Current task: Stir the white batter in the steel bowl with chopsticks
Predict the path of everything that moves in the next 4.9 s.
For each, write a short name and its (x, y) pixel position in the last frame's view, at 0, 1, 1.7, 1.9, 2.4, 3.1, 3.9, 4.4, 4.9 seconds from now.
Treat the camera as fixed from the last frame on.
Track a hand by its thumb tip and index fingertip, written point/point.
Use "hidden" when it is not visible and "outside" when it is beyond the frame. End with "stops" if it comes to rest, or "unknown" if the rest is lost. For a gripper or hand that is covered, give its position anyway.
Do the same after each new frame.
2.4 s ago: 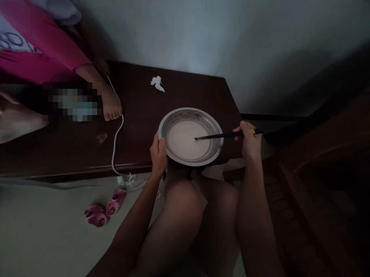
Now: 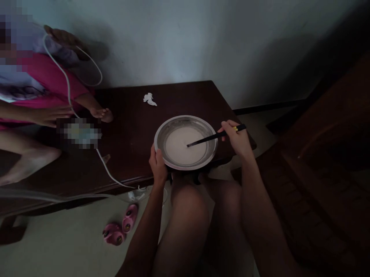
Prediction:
pair of black chopsticks: (216, 136) (221, 130) (205, 137) (218, 132) (221, 129) (212, 136) (221, 134) (221, 136) (217, 140)
right hand: (219, 119)/(217, 132) (227, 115)/(224, 129) (221, 117)/(212, 128) (237, 110)/(225, 128) (234, 110)/(227, 118) (254, 106)/(233, 130) (259, 103)/(240, 128) (260, 104)/(243, 128) (252, 107)/(239, 132)

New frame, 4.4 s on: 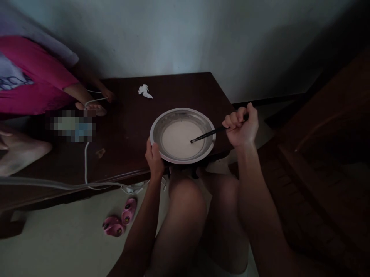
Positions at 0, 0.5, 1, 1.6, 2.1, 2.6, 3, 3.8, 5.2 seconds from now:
pair of black chopsticks: (219, 129) (214, 133) (218, 136) (207, 136) (203, 132) (204, 134) (205, 137) (218, 132) (212, 128)
right hand: (260, 95)/(241, 122) (252, 98)/(238, 125) (258, 107)/(243, 132) (238, 108)/(233, 132) (236, 100)/(227, 126) (236, 103)/(227, 127) (243, 110)/(229, 132) (264, 118)/(240, 135) (236, 114)/(227, 128)

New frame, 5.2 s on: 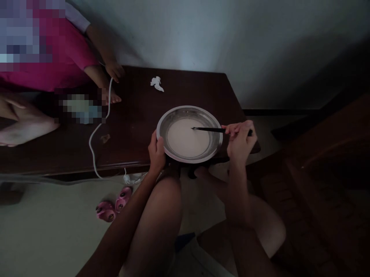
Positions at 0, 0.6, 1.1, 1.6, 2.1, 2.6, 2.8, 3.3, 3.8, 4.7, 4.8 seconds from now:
pair of black chopsticks: (222, 131) (228, 135) (232, 144) (229, 150) (209, 148) (214, 146) (223, 157) (206, 147) (220, 149) (226, 158) (214, 154)
right hand: (250, 121)/(237, 133) (258, 125)/(240, 138) (251, 137)/(241, 149) (256, 143)/(240, 156) (228, 147)/(220, 157) (223, 152)/(215, 156) (241, 154)/(227, 159) (218, 151)/(210, 153) (234, 150)/(220, 154) (250, 153)/(233, 162) (232, 149)/(220, 159)

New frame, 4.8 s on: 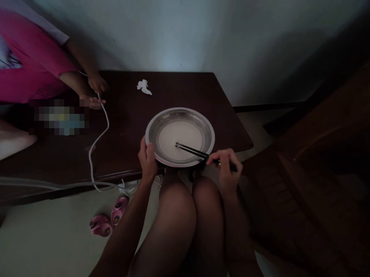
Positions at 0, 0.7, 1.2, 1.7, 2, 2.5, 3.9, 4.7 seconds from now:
pair of black chopsticks: (206, 156) (214, 159) (199, 148) (216, 153) (207, 149) (219, 158) (212, 150) (215, 159)
right hand: (223, 150)/(213, 160) (234, 152)/(220, 162) (213, 149)/(204, 157) (232, 148)/(219, 157) (222, 148)/(212, 157) (237, 149)/(222, 158) (225, 148)/(213, 156) (232, 148)/(220, 157)

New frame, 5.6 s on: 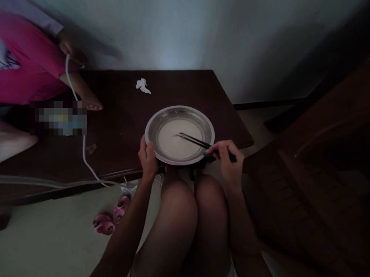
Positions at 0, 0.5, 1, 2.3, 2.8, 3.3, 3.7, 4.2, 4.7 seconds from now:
pair of black chopsticks: (208, 146) (220, 150) (213, 145) (212, 146) (201, 144) (198, 148) (211, 144) (212, 141) (212, 148)
left hand: (151, 141)/(152, 133) (152, 142)/(153, 133) (150, 142)/(152, 133) (151, 142)/(152, 133) (150, 142)/(152, 133) (152, 142)/(153, 132) (151, 142)/(152, 133) (151, 143)/(152, 133) (150, 153)/(133, 136)
right hand: (224, 143)/(216, 153) (230, 129)/(220, 142) (233, 126)/(223, 139) (229, 126)/(222, 138) (218, 129)/(211, 142) (207, 140)/(200, 153) (231, 136)/(220, 149) (231, 129)/(217, 142) (230, 131)/(219, 145)

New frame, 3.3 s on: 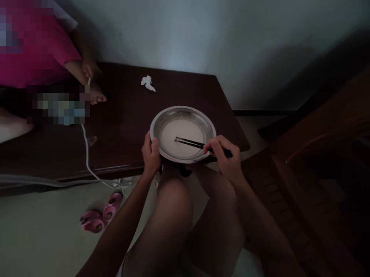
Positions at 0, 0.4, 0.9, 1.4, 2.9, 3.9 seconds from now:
pair of black chopsticks: (203, 146) (214, 144) (217, 141) (215, 147) (217, 135) (207, 140)
left hand: (155, 138)/(156, 129) (154, 138)/(155, 130) (154, 139)/(155, 130) (156, 148)/(142, 130) (264, 184)/(261, 180) (154, 127)/(159, 124)
right hand: (213, 140)/(205, 152) (234, 138)/(222, 150) (235, 131)/(221, 142) (233, 133)/(222, 146) (239, 117)/(228, 131) (229, 131)/(220, 144)

